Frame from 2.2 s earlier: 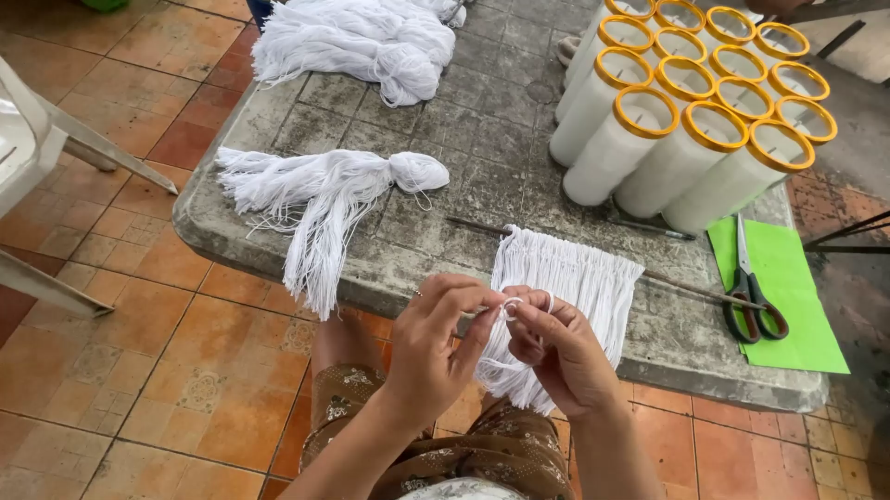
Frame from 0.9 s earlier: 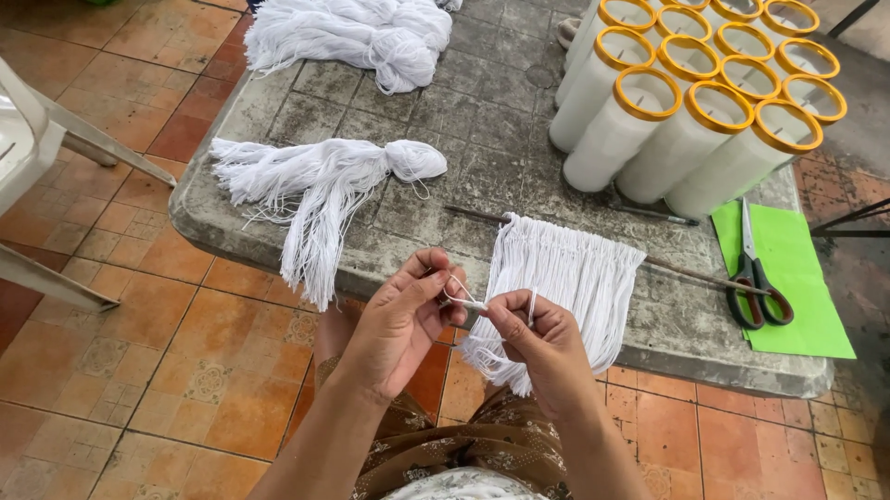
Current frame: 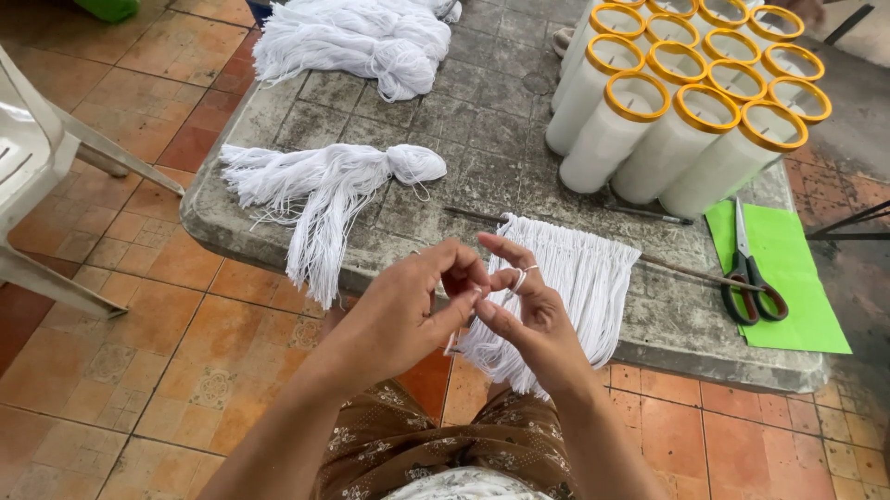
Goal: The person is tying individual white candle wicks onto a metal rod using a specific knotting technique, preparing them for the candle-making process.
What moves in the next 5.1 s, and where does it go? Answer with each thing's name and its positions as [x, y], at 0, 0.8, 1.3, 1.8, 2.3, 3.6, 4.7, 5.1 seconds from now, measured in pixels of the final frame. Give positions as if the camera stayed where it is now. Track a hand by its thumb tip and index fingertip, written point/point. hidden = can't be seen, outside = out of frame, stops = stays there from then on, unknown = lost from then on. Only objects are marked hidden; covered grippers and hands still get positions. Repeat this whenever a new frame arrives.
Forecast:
white wick strands: [501, 285] [493, 280] [471, 271] [454, 273] [471, 376] [539, 318] hidden hidden
white wick strands: hidden hidden hidden [399, 197] [420, 307] [468, 254] [433, 265] [441, 272]
left hand: [482, 301]/[480, 293] [479, 299]/[478, 298] [387, 196]/[389, 206] [376, 202]/[391, 203] [383, 206]/[396, 187] [394, 257]/[388, 256] [407, 240]/[406, 240] [433, 275]/[428, 277]
right hand: [478, 307]/[481, 302] [523, 250]/[470, 230] [447, 195]/[450, 197] [410, 214]/[419, 212] [468, 341]/[475, 347] [556, 236]/[566, 231] [427, 279]/[435, 280] [437, 291]/[442, 285]

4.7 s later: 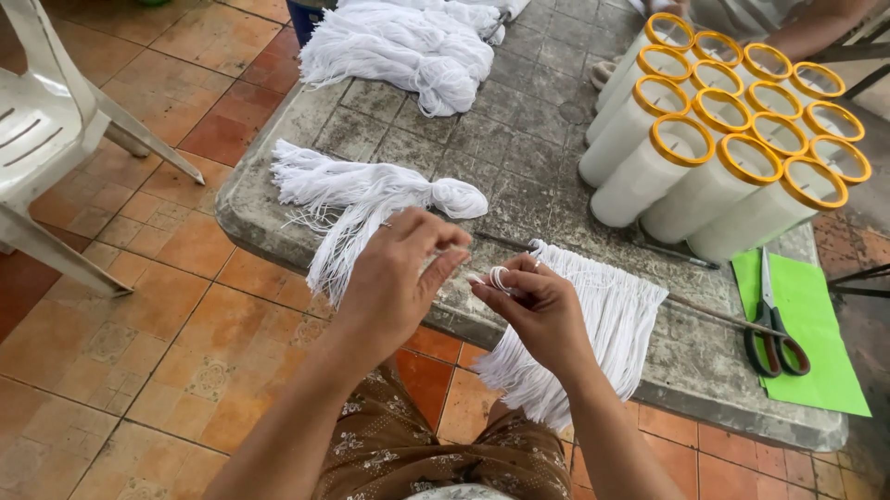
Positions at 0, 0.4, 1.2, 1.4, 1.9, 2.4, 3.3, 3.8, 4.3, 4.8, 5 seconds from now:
white wick strands: [480, 279] [491, 288] [535, 272] [443, 278] [488, 318] [460, 325] [479, 348] [502, 364] [530, 323] [530, 318] [522, 315]
left hand: [466, 253]/[460, 253] [486, 290]/[478, 291] [416, 283]/[423, 285] [399, 246]/[408, 240] [486, 289]/[495, 281] [473, 280]/[472, 276] [501, 342]/[504, 330] [548, 393]/[543, 398] [522, 315]/[511, 314] [527, 317]/[524, 312] [505, 304]/[506, 312]
right hand: [473, 293]/[480, 295] [483, 306]/[488, 300] [654, 258]/[657, 269] [699, 278]/[690, 299] [493, 304]/[499, 295] [594, 256]/[590, 288] [509, 356]/[513, 341] [542, 321]/[544, 320] [534, 336]/[536, 331] [543, 315]/[535, 325] [534, 318]/[531, 328]

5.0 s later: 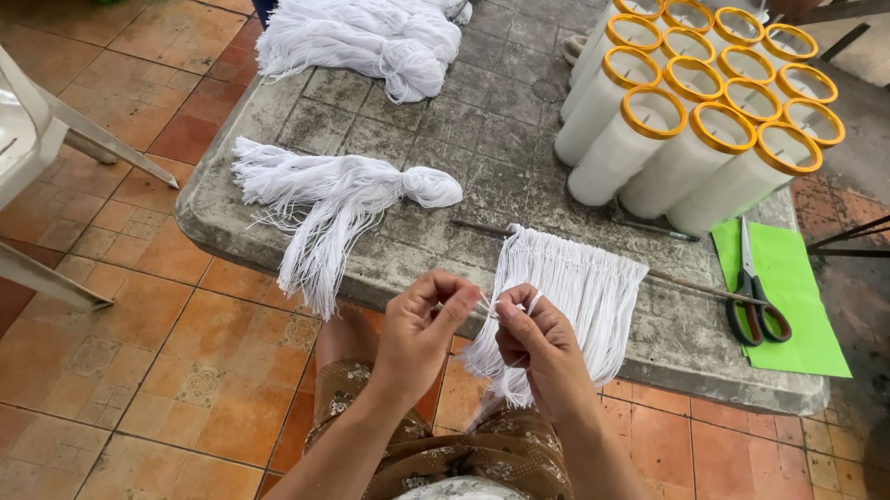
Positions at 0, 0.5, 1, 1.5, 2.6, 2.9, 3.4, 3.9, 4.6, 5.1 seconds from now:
knotted bundle of white wicks: [343, 189] [343, 189] [343, 189] [343, 189] [334, 188] [329, 201] [315, 199] [318, 199] [330, 203] [330, 203]
white wick strands: [492, 306] [488, 309] [509, 298] [497, 311] [466, 259] [465, 257] hidden hidden hidden hidden
white wick strands: hidden hidden hidden hidden hidden hidden hidden [427, 224] [469, 400] [483, 264]
left hand: [472, 296]/[475, 304] [472, 295]/[474, 304] [485, 309]/[476, 320] [493, 301]/[500, 276] [408, 194]/[417, 156] [399, 231]/[399, 191] [388, 230]/[389, 199] [384, 232]/[384, 217] [465, 249]/[492, 235] [407, 269]/[406, 265]
right hand: [505, 308]/[503, 319] [501, 319]/[489, 316] [515, 311]/[489, 303] [477, 330]/[468, 338] [512, 227]/[493, 241] [458, 254]/[464, 247] [423, 232]/[419, 221] [429, 226]/[422, 217] [481, 296]/[486, 293] [604, 247]/[608, 239]

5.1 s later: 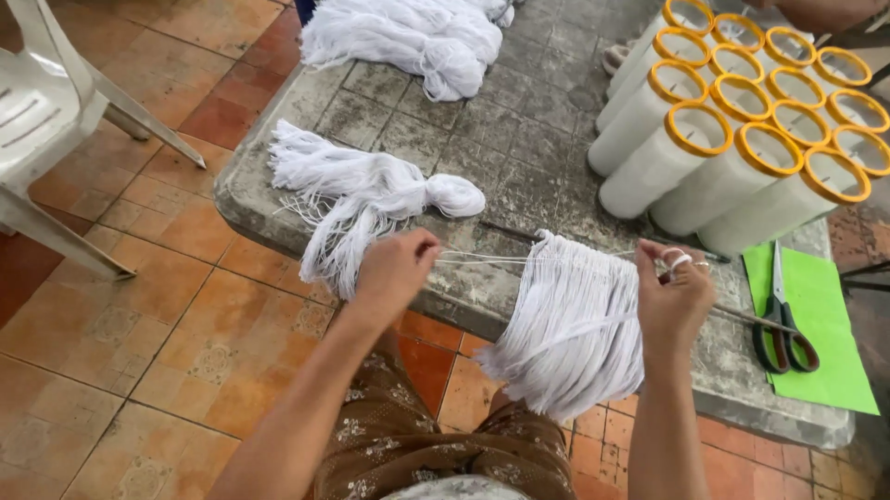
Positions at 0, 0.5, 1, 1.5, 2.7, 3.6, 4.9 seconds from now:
white wick strands: [515, 260] [437, 266] [430, 262] [473, 256] [486, 312] [570, 323] [534, 324]
left hand: [439, 259]/[437, 255] [415, 272]/[410, 264] [412, 270]/[403, 259] [470, 265]/[481, 256] [497, 330]/[505, 331] [563, 402]/[553, 404] [528, 319]/[517, 321]
right hand: [639, 252]/[645, 245] [435, 274]/[443, 255] [429, 274]/[432, 259] [454, 265]/[462, 258] [483, 316]/[476, 293] [558, 320]/[566, 317] [531, 331]/[534, 328]

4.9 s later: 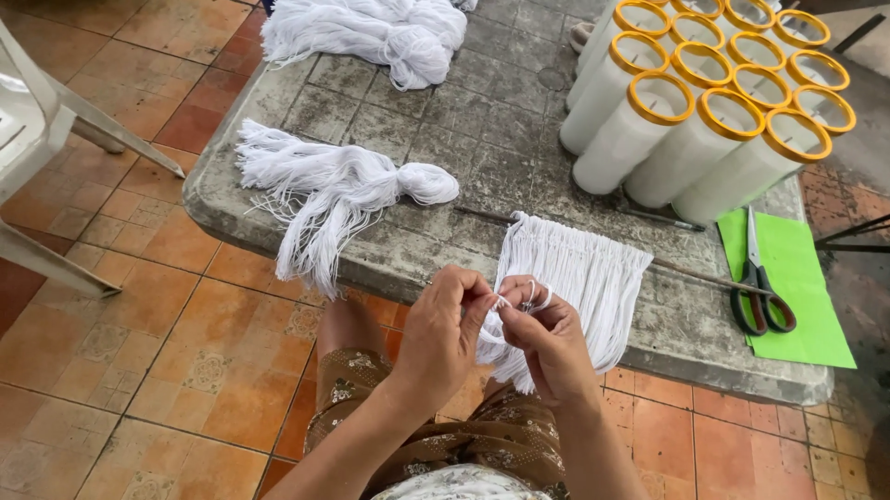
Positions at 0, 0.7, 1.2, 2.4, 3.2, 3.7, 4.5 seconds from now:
white wick strands: [502, 301] [487, 303] [478, 292] [503, 284] [494, 286] [496, 286] [458, 318]
left hand: [493, 297]/[483, 300] [472, 287]/[472, 295] [452, 272]/[456, 282] [484, 305]/[470, 308] [480, 291]/[483, 274] [480, 315]/[475, 312] [404, 204]/[402, 154]
right hand: [501, 309]/[504, 306] [506, 294]/[492, 304] [492, 303]/[491, 306] [540, 252]/[477, 242] [501, 264]/[465, 268] [529, 250]/[500, 244] [493, 223]/[473, 214]

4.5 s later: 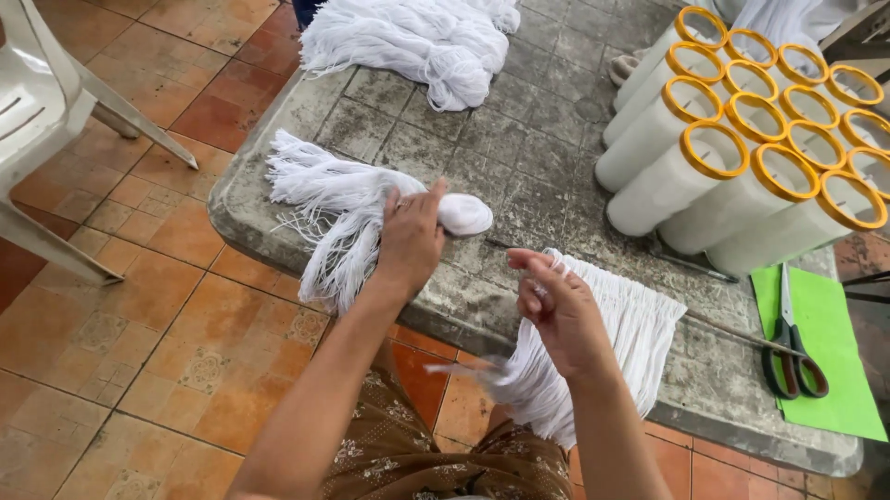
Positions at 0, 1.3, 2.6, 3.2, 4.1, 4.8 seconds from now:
white wick strands: hidden [521, 284] [436, 274] [431, 272] [460, 292] [512, 343]
left hand: [439, 232]/[444, 181] [479, 284]/[498, 276] [413, 270]/[403, 270] [408, 267]/[399, 269] [436, 277]/[455, 239] [471, 327]/[469, 323]
right hand: [539, 267]/[516, 254] [589, 280]/[593, 276] [438, 287]/[443, 273] [436, 286]/[442, 276] [455, 303]/[459, 295] [533, 331]/[561, 339]

